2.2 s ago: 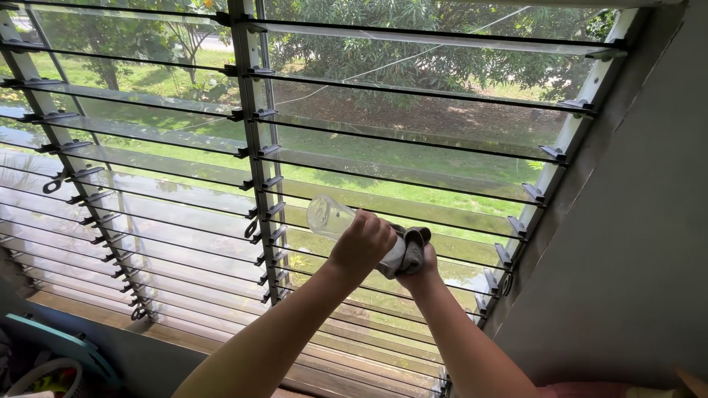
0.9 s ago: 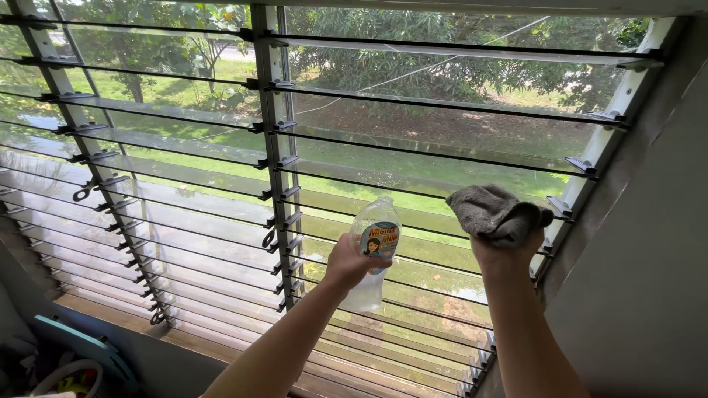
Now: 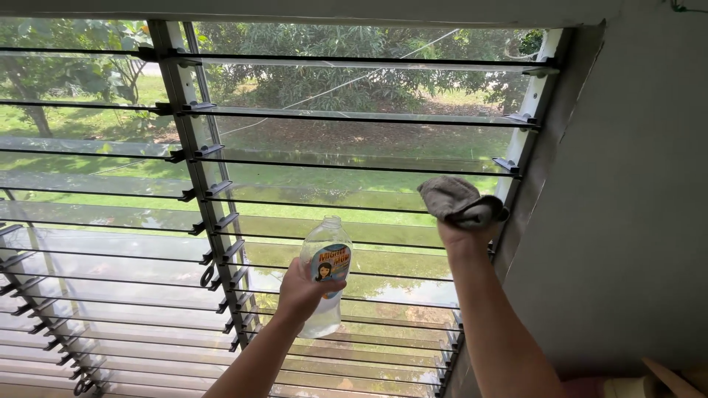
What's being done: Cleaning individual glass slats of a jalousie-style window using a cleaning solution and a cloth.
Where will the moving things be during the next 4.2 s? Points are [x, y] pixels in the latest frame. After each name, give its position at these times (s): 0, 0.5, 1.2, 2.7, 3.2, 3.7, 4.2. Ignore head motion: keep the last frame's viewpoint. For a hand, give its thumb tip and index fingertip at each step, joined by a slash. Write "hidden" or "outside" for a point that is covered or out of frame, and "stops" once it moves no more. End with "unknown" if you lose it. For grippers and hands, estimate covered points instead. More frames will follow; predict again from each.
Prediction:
clear plastic bottle of cleaning solution: [325, 276] [319, 278] [327, 277] [274, 259] [244, 266] [194, 271] [178, 282]
gray cleaning cloth: [460, 202] [508, 184] [497, 168] [438, 191] [337, 187] [242, 174] [212, 149]
left hand: [343, 284]/[322, 263] [337, 288]/[315, 266] [346, 286]/[326, 264] [295, 262]/[264, 248] [269, 265]/[237, 253] [220, 273]/[189, 259] [204, 281]/[170, 270]
right hand: [504, 195]/[471, 173] [531, 184]/[519, 168] [527, 156]/[527, 152] [415, 166]/[421, 160] [304, 168]/[307, 155] [211, 169]/[214, 148] [185, 162]/[168, 141]

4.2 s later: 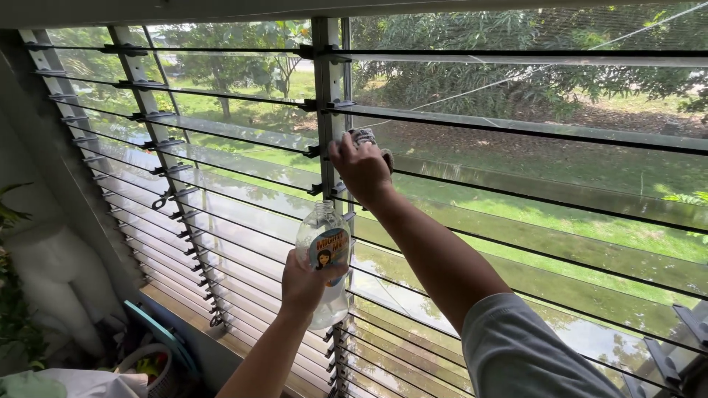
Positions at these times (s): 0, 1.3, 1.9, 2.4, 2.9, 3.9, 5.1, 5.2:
clear plastic bottle of cleaning solution: [324, 264] [367, 269] [403, 270] [431, 268] [438, 270] [434, 268] [371, 216] [372, 215]
gray cleaning cloth: [367, 151] [471, 204] [622, 223] [634, 232] [648, 234] [638, 282] [640, 296] [648, 296]
left hand: [345, 269]/[319, 252] [389, 278]/[363, 257] [425, 280]/[397, 258] [452, 282]/[428, 253] [461, 286]/[436, 255] [457, 287]/[434, 256] [389, 230]/[366, 197] [390, 229]/[367, 196]
right hand: [344, 160]/[336, 140] [444, 200]/[442, 172] [597, 180]/[609, 184] [604, 193]/[646, 197] [639, 219]/[637, 190] [626, 245]/[640, 240] [626, 255]/[637, 253] [624, 252]/[637, 255]

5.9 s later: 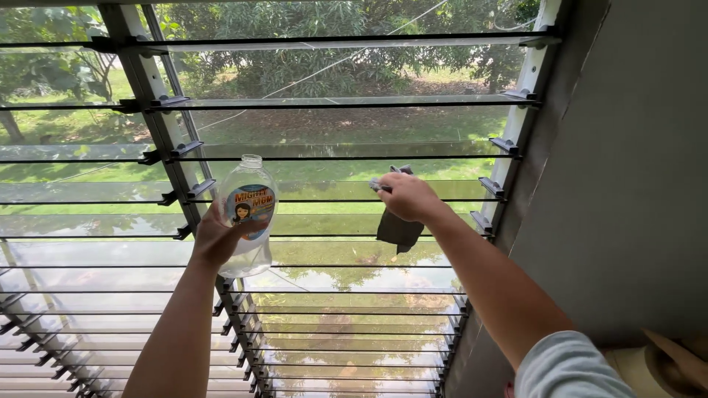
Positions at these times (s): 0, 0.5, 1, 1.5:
gray cleaning cloth: [399, 216] [472, 212] [396, 219] [412, 211]
right hand: [382, 189]/[383, 182] [455, 180]/[461, 181] [369, 195]/[364, 185] [378, 183]/[384, 180]

